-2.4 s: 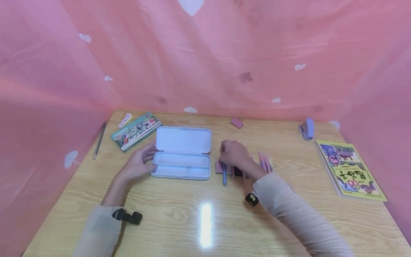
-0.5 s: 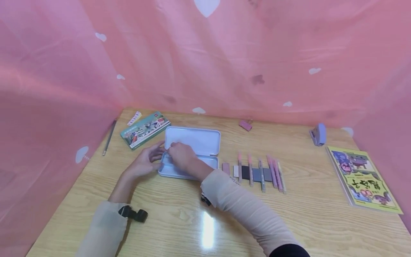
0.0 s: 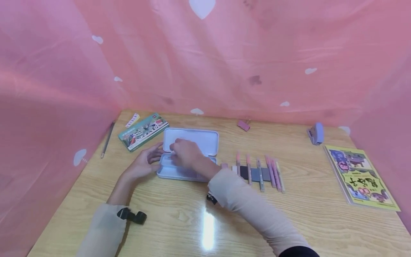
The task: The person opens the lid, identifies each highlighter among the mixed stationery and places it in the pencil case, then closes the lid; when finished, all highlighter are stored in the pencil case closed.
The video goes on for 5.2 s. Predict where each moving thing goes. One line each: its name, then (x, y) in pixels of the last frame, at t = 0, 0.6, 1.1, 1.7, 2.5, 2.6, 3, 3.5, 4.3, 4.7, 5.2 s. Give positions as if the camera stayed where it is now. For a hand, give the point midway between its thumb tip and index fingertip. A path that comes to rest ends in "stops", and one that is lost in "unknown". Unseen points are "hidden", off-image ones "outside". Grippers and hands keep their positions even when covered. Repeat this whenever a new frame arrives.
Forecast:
peach highlighter with pink cap: (238, 166) (238, 166) (239, 167) (237, 157) (194, 148) (187, 149) (179, 155) (179, 161) stops
right hand: (178, 155) (233, 144) (246, 164) (239, 152) (195, 146) (188, 147) (181, 155) (181, 160) (219, 150) (256, 151) (254, 165)

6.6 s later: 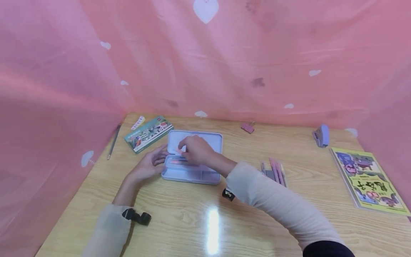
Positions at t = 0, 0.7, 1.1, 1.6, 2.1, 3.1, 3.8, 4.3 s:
peach highlighter with pink cap: (189, 154) (184, 164) stops
gray-green highlighter: (264, 171) (264, 171) (264, 171) (264, 171) (264, 171) (269, 164) (200, 153) (185, 165)
right hand: (186, 152) (183, 165) (183, 159) (239, 146) (270, 157) (268, 154) (198, 149) (182, 161)

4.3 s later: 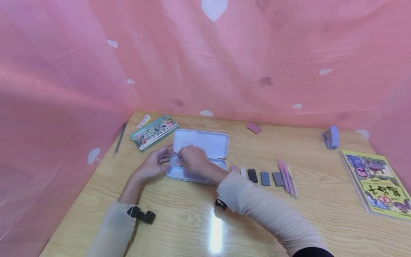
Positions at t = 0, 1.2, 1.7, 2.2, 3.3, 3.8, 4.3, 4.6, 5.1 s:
pink highlighter: (284, 176) (284, 176) (284, 176) (285, 177) (239, 153) (212, 156) (208, 161) stops
right hand: (186, 161) (237, 154) (286, 156) (287, 172) (235, 152) (209, 154) (208, 161) (209, 162) (227, 150)

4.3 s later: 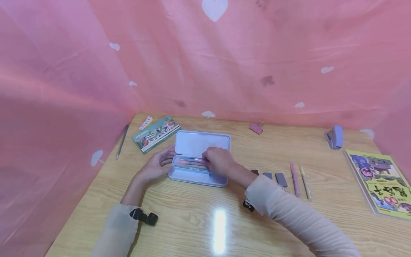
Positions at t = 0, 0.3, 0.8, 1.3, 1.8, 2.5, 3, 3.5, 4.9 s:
pink highlighter: (295, 180) (295, 180) (295, 180) (295, 180) (294, 180) (289, 161) (230, 157) (211, 164) (210, 168)
right hand: (210, 162) (211, 163) (229, 151) (294, 151) (297, 173) (284, 153) (226, 152) (209, 163) (279, 151)

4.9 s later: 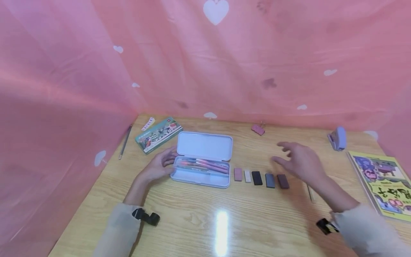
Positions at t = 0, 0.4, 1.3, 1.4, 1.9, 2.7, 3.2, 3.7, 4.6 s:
pale yellow highlighter: (310, 189) (310, 189) (312, 172) (311, 171) (268, 160) (212, 164) (212, 169) stops
right hand: (280, 152) (310, 160) (314, 171) (311, 170) (267, 158) (210, 162) (212, 168) (225, 150) (236, 160)

